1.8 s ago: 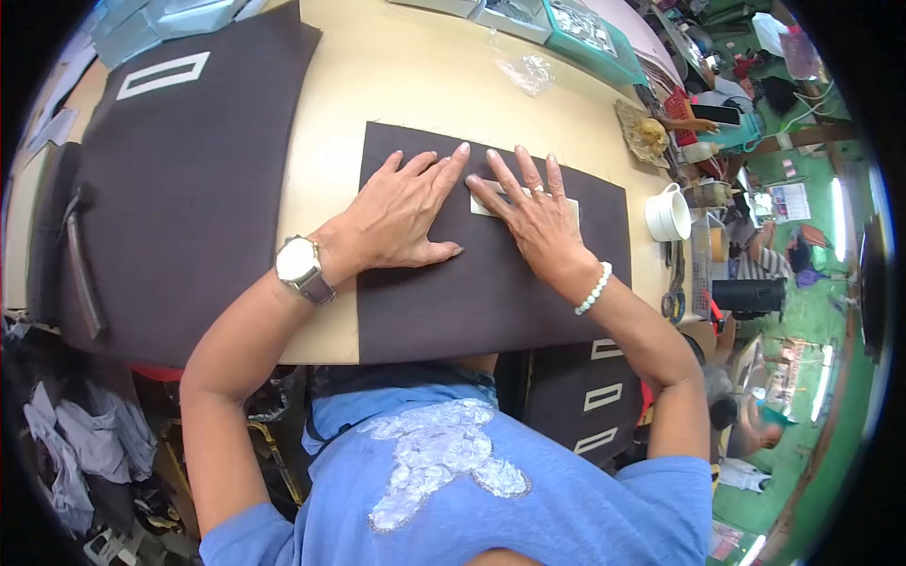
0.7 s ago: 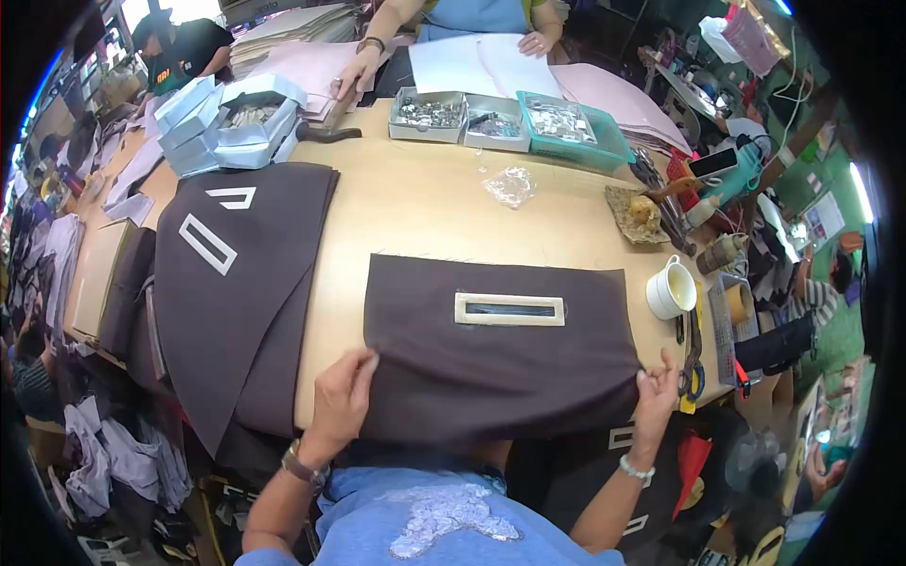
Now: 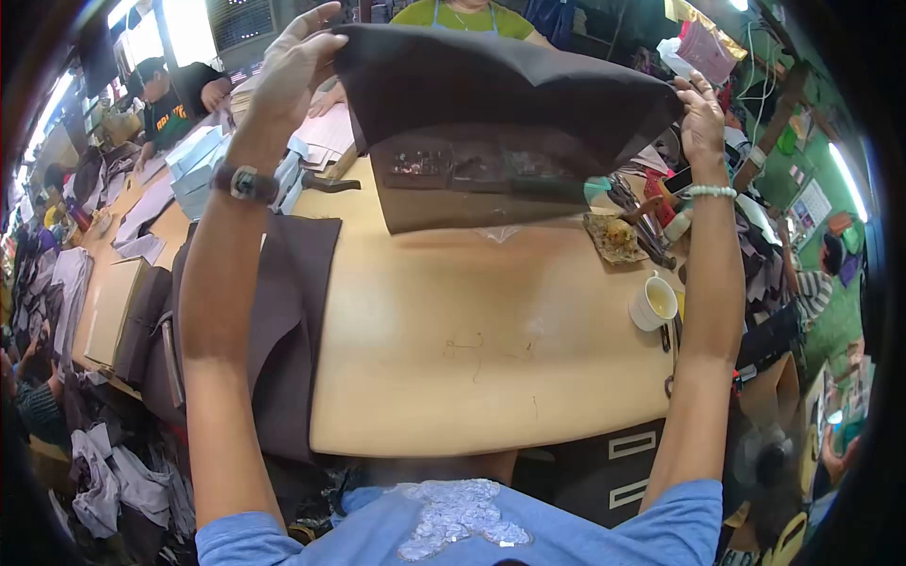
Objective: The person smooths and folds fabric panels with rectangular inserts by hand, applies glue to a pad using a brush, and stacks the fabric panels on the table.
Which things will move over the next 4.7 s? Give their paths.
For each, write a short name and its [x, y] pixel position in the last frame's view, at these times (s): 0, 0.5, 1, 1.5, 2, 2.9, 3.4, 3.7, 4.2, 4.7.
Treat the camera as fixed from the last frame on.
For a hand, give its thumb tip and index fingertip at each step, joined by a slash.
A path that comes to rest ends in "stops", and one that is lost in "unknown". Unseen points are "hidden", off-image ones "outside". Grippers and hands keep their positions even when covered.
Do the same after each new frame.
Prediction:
dark brown fabric panel with rectangular insert: [495, 120] [484, 249] [495, 346] [493, 315] [490, 309] [509, 313] [504, 316] [544, 361] [527, 358] [526, 356]
left hand: [333, 38]/[335, 12] [360, 309]/[362, 277] [388, 357]/[384, 328] [392, 255]/[396, 238] [392, 245]/[394, 229] [406, 413]/[400, 371] [374, 377]/[388, 360] [417, 465]/[442, 445] [407, 304]/[396, 279] [404, 304]/[401, 294]
right hand: [679, 91]/[685, 72] [633, 298]/[643, 259] [615, 342]/[632, 311] [593, 262]/[607, 228] [588, 252]/[604, 220] [549, 392]/[576, 358] [605, 364]/[632, 345] [642, 359]/[682, 356] [617, 368]/[664, 367] [618, 371]/[665, 364]

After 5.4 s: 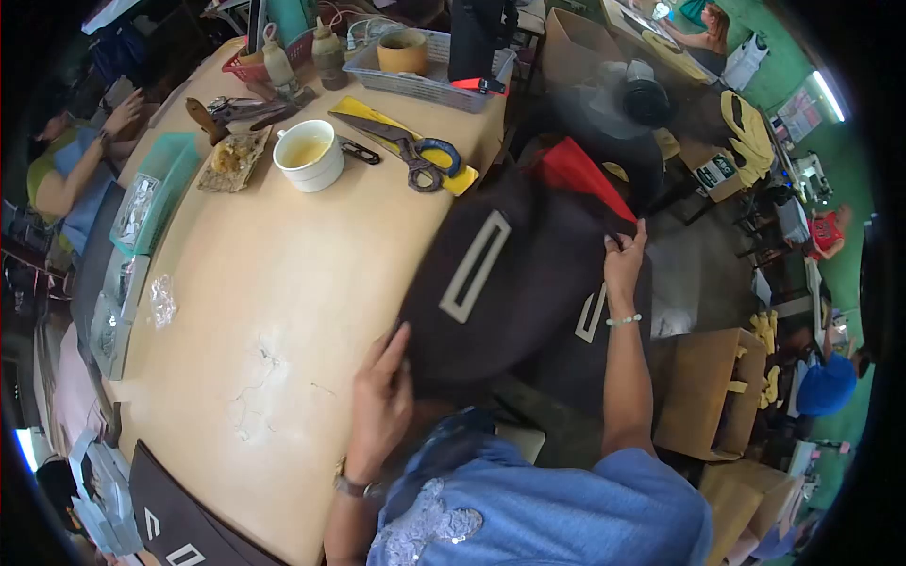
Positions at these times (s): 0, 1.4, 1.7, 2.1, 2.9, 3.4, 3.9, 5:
dark brown fabric panel with rectangular insert: [517, 283] [472, 384] stops
dark brown fabric panel with rectangular insert: [191, 545] [191, 545] [191, 545] [191, 545] outside [253, 535] [294, 415] [325, 387]
left hand: [402, 364]/[407, 328] [433, 352]/[414, 344] [365, 504]/[357, 464] [233, 563]/[213, 561] outside outside [250, 468]/[211, 447] [256, 463]/[212, 440]
right hand: [607, 237]/[641, 219] [524, 281]/[562, 229] [305, 358]/[281, 300] [245, 478]/[200, 452] [202, 534]/[172, 502] [221, 483]/[192, 434] [312, 268]/[304, 207] [318, 134]/[312, 129]

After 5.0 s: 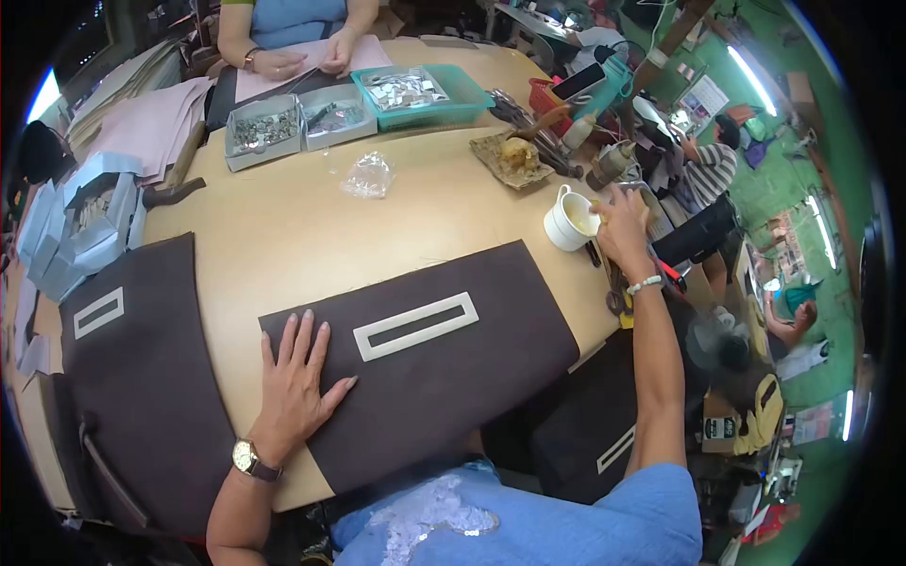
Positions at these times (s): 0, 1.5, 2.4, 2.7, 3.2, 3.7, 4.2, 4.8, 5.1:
dark brown fabric panel with rectangular insert: [432, 371] [432, 371] [432, 371] [432, 371] [432, 371] [432, 371] [418, 357] [329, 83] [346, 171]
right hand: [599, 222]/[595, 213] [487, 325]/[467, 284] [404, 358]/[377, 318] [389, 350]/[352, 318] [419, 360]/[364, 361] [566, 359]/[594, 329] [547, 256]/[555, 220] outside [562, 147]/[565, 105]

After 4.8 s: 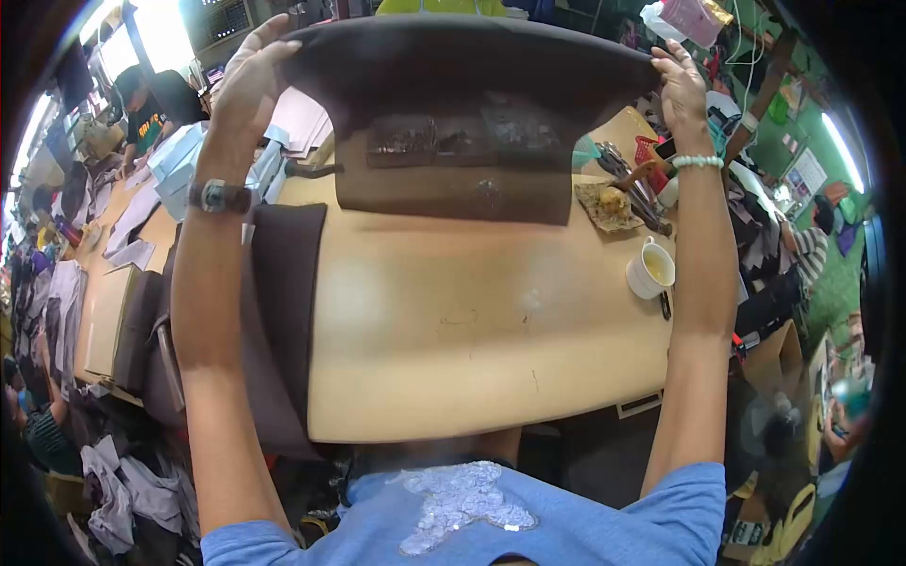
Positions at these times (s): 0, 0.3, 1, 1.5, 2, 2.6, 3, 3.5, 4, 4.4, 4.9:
dark brown fabric panel with rectangular insert: [460, 113] [465, 185] [482, 337] [480, 314] [479, 305] [479, 307] [479, 307] [472, 309] [506, 343] [506, 340] [588, 419]
left hand: [296, 41]/[293, 15] [318, 221]/[326, 201] [373, 353]/[370, 323] [372, 252]/[376, 235] [369, 242]/[371, 228] [453, 386]/[453, 338] [426, 432]/[416, 379] [370, 400]/[379, 376] [427, 375]/[426, 339] [413, 280]/[401, 268] [503, 360]/[539, 343]
right hand: [651, 59]/[661, 39] [639, 194]/[645, 158] [606, 319]/[621, 288] [577, 235]/[589, 201] [568, 218]/[582, 186] [496, 348]/[510, 302] [538, 393]/[562, 356] [604, 352]/[636, 328] [642, 347]/[689, 343] [616, 354]/[668, 345] [658, 458]/[689, 467]

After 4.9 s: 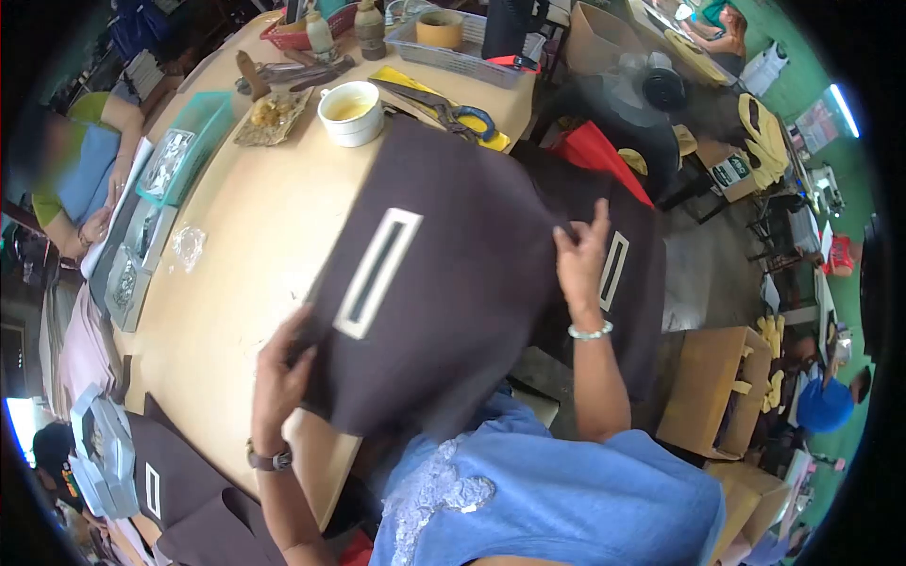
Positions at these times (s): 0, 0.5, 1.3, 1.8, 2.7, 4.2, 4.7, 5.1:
dark brown fabric panel with rectangular insert: [439, 290] [595, 258] [521, 277] stops
dark brown fabric panel with rectangular insert: [198, 509] [198, 509] [198, 509] [198, 509] [249, 493] [354, 338] stops
left hand: [305, 353]/[305, 309] [506, 281]/[508, 247] [493, 303]/[480, 257] [233, 551]/[197, 565] outside [264, 403]/[224, 392] [260, 406]/[221, 384] [275, 421]/[226, 398]
right hand: [555, 236]/[600, 207] [658, 205]/[687, 194] [611, 219]/[649, 202] [232, 406]/[185, 373] [161, 399]/[143, 375] [329, 141]/[360, 103] [378, 96]/[374, 99] [326, 274]/[284, 275]

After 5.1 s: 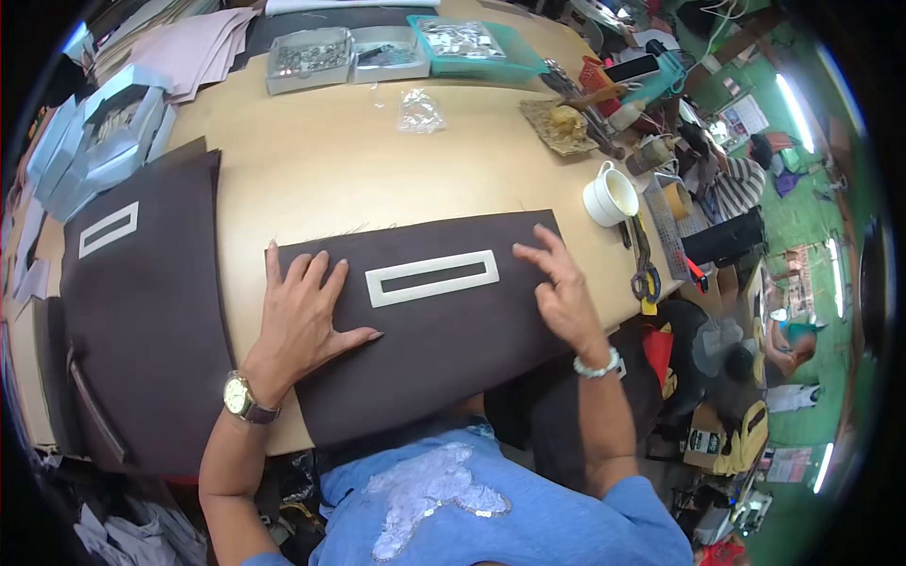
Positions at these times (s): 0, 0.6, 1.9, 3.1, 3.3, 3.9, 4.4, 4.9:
dark brown fabric panel with rectangular insert: [432, 323] [432, 323] [432, 323] [432, 323] [434, 315] [426, 318] [408, 37] [409, 193]
left hand: [373, 336]/[338, 264] [374, 338]/[336, 267] [370, 343]/[334, 268] [368, 352]/[338, 268] [350, 344]/[325, 267] [287, 273]/[286, 258] unknown
right hand: [546, 287]/[519, 251] [499, 304]/[495, 264] [415, 313]/[391, 266] [582, 324]/[611, 297] [580, 322]/[607, 293] [581, 229]/[592, 202] outside [613, 218]/[624, 177]

